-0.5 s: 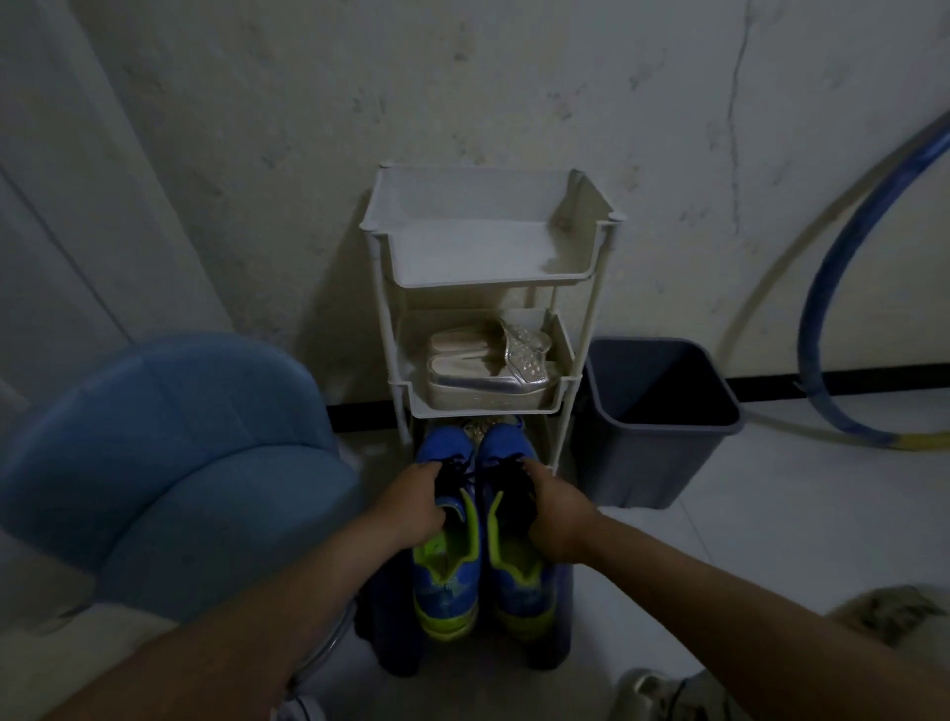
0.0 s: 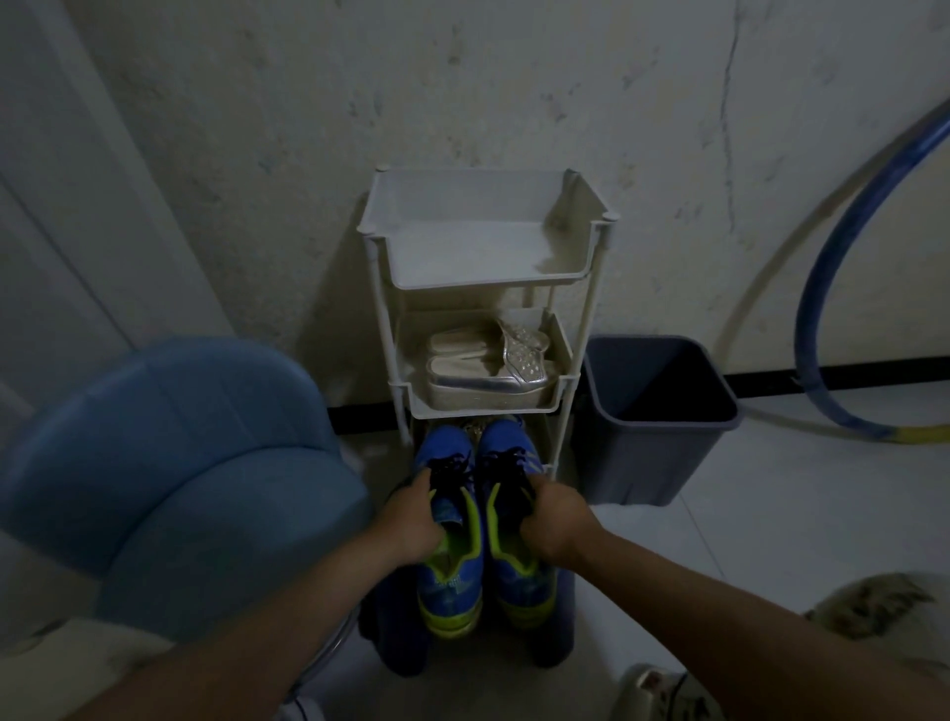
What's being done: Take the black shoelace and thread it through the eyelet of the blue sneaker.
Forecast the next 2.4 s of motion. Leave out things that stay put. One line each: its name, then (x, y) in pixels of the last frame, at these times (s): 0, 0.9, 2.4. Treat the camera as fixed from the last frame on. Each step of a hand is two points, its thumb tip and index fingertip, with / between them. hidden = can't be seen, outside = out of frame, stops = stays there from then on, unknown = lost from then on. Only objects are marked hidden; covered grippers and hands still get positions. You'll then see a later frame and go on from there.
blue sneaker with lime trim and black laces: (450, 528) (433, 396) (440, 172)
blue sneaker with lime trim and black laces: (514, 520) (540, 392) (510, 164)
left hand: (439, 529)/(430, 469) (409, 378)/(406, 291) (466, 185)/(412, 118)
right hand: (524, 516)/(520, 492) (585, 368)/(555, 308) (479, 195)/(519, 122)

